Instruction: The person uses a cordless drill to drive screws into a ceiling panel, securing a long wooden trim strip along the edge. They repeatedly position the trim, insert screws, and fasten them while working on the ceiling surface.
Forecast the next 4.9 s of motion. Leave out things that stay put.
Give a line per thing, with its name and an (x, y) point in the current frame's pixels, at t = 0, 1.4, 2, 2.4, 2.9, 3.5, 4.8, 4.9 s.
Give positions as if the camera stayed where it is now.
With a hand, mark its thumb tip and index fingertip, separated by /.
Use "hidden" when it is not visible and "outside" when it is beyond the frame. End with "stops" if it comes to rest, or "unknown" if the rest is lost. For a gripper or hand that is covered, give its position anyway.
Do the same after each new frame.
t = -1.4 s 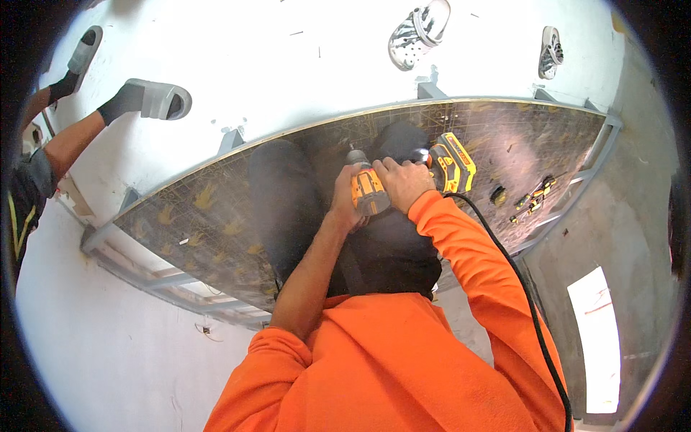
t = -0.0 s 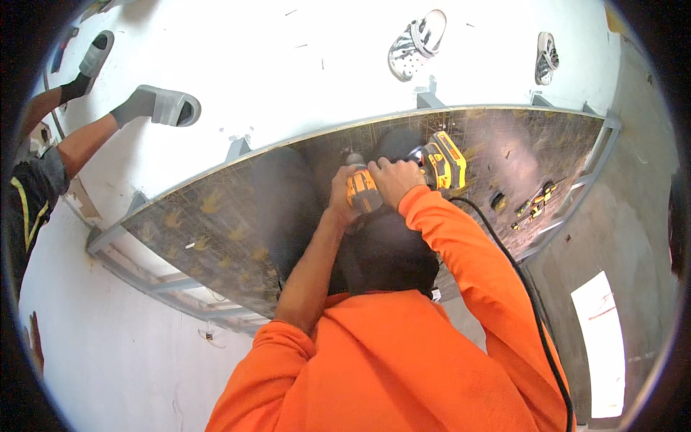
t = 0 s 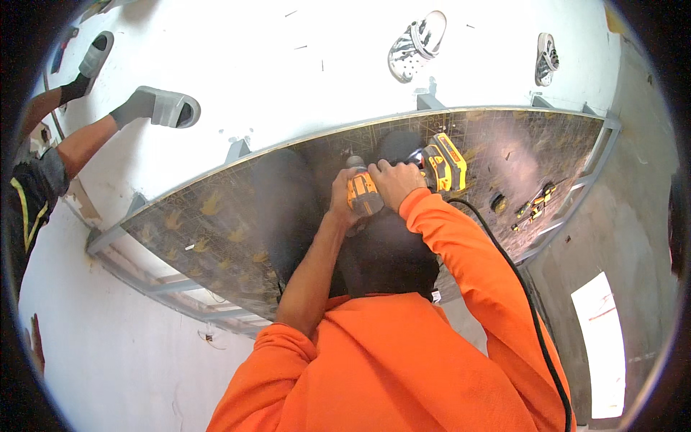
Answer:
orange cordless drill: (365, 190) (373, 183) (368, 173) (359, 157) (435, 167) (426, 160) (142, 250) (138, 277)
left hand: (352, 167)/(365, 170) (358, 161)/(369, 162) (351, 157)/(367, 154) (335, 142)/(350, 143) (342, 149)/(339, 122) (206, 196)/(202, 188) (266, 279)/(250, 284) (282, 285)/(265, 288)
right hand: (381, 180)/(378, 170) (390, 173)/(382, 159) (379, 159)/(378, 152) (375, 147)/(368, 138) (428, 179)/(435, 157) (429, 177)/(433, 166) (187, 222)/(153, 215) (179, 252)/(141, 251)

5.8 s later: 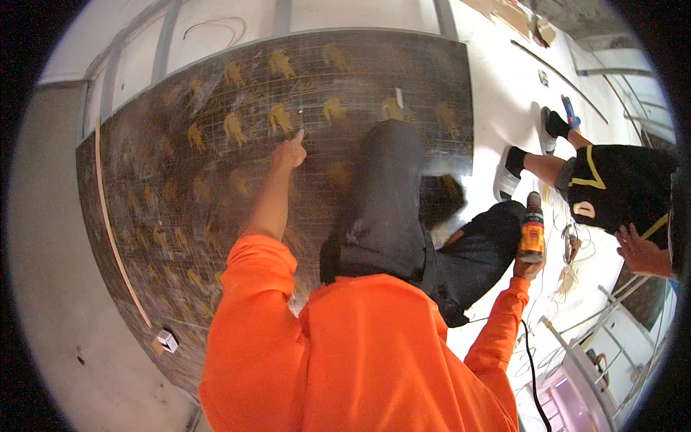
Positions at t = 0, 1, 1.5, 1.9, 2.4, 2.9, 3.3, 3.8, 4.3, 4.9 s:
orange cordless drill: (531, 234) (504, 181) (496, 163) (488, 153) (488, 148) (489, 144) (488, 149) stops
left hand: (297, 148)/(296, 128) (463, 136)/(462, 136) (462, 133)/(465, 139) (465, 130)/(469, 138) (463, 128)/(468, 133) (488, 122)/(488, 129) (483, 130)/(486, 135) (478, 132)/(482, 138) (480, 128)/(485, 136) (480, 125)/(485, 129)
right hand: (531, 243)/(536, 233) (500, 185)/(507, 164) (495, 170)/(501, 150) (489, 164)/(496, 142) (488, 155)/(493, 138) (486, 153)/(491, 139) (487, 156)/(490, 144) stops

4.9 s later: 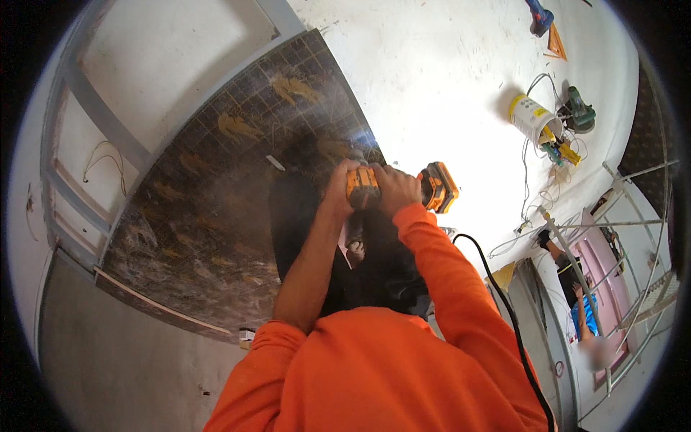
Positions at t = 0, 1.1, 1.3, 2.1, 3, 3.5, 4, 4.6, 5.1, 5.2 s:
orange cordless drill: (365, 187) (368, 179) (371, 189) (367, 194) (365, 192) (367, 190) (359, 179) (389, 259) (372, 257) (375, 261)
left hand: (354, 162)/(362, 164) (351, 154)/(364, 154) (354, 158)/(369, 157) (345, 141)/(359, 141) (345, 136)/(355, 138) (342, 137)/(353, 137) (351, 135)/(362, 141) (335, 122)/(321, 109) (317, 113)/(309, 115) (341, 135)/(329, 133)
right hand: (375, 191)/(373, 164) (380, 189)/(378, 159) (378, 193)/(381, 160) (379, 202)/(375, 169) (374, 192)/(372, 166) (374, 194)/(376, 164) (370, 183)/(371, 156) (385, 263)/(403, 248) (375, 255)/(382, 244) (376, 258)/(386, 249)

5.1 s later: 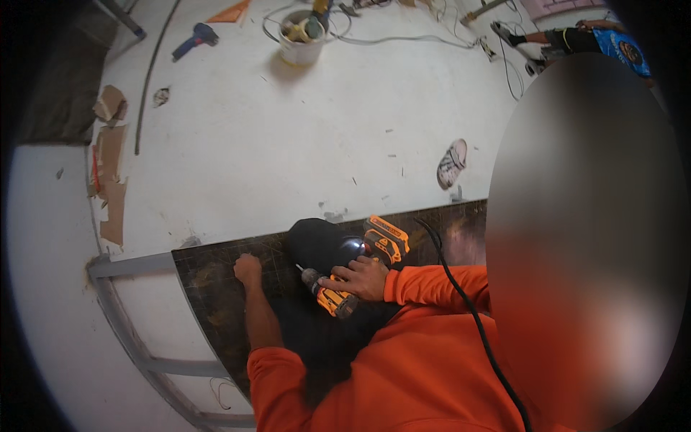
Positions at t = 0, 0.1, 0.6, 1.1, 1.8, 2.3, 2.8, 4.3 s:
orange cordless drill: (339, 294) (338, 296) (331, 284) (304, 271) (300, 350) (344, 372) (364, 364) (321, 285)
small dark screw: hidden hidden hidden hidden hidden hidden (435, 355) (273, 278)
left hand: (249, 257)/(250, 263) (266, 250)/(262, 258) (287, 223)/(274, 213) (367, 381)/(363, 380) (437, 315)/(440, 322) (437, 346)/(439, 349) (433, 356)/(433, 355) (259, 288)/(260, 279)
right hand: (349, 287)/(321, 282) (348, 289)/(321, 284) (346, 288)/(317, 269) (317, 280)/(289, 271) (314, 348)/(294, 345) (355, 366)/(329, 381) (373, 356)/(346, 377) (332, 297)/(311, 278)

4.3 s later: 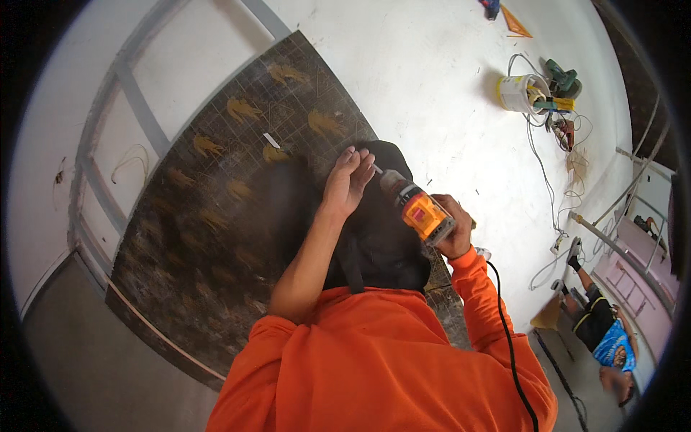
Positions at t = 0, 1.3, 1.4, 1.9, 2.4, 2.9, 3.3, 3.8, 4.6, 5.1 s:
orange cordless drill: (425, 214) (366, 146) (367, 146) (363, 139) stops
left hand: (352, 153)/(356, 149) (345, 126)/(352, 126) (345, 125)/(352, 125) (334, 129)/(351, 133) (349, 114)/(358, 126) (345, 118)/(355, 125) (346, 121)/(355, 129) stops
right hand: (417, 229)/(429, 201) (370, 161)/(373, 127) (370, 159)/(373, 126) (363, 148)/(368, 125) (367, 150)/(369, 127) (366, 146)/(367, 127) (366, 148)/(366, 128) (363, 153)/(366, 130) stops

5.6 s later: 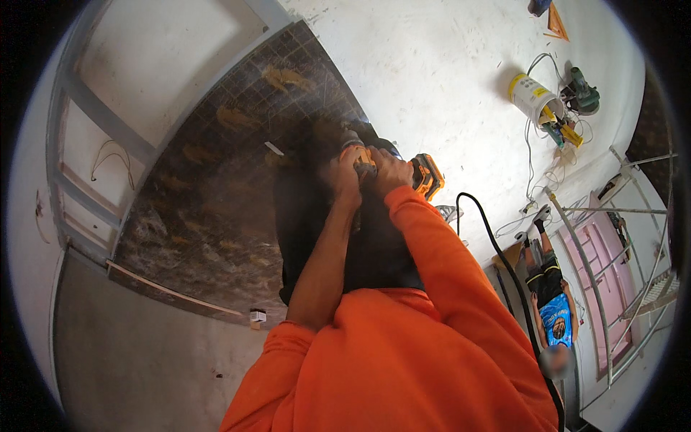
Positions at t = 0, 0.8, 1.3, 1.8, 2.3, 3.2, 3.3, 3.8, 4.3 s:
orange cordless drill: (365, 161) (365, 159) (366, 167) (400, 179) (414, 181) (391, 183) (391, 184) (382, 179) (387, 181)
left hand: (349, 148)/(354, 150) (336, 134)/(345, 138) (345, 124)/(347, 129) (379, 122)/(384, 128) (357, 137)/(356, 132) (343, 135)/(347, 133) (343, 135)/(347, 133) (345, 132)/(352, 134) (345, 137)/(353, 135)
right hand: (366, 172)/(371, 148) (372, 171)/(372, 144) (373, 177)/(374, 148) (400, 191)/(409, 163) (408, 194)/(416, 170) (392, 197)/(394, 165) (390, 199)/(392, 165) (386, 189)/(386, 157) (390, 191)/(390, 158)

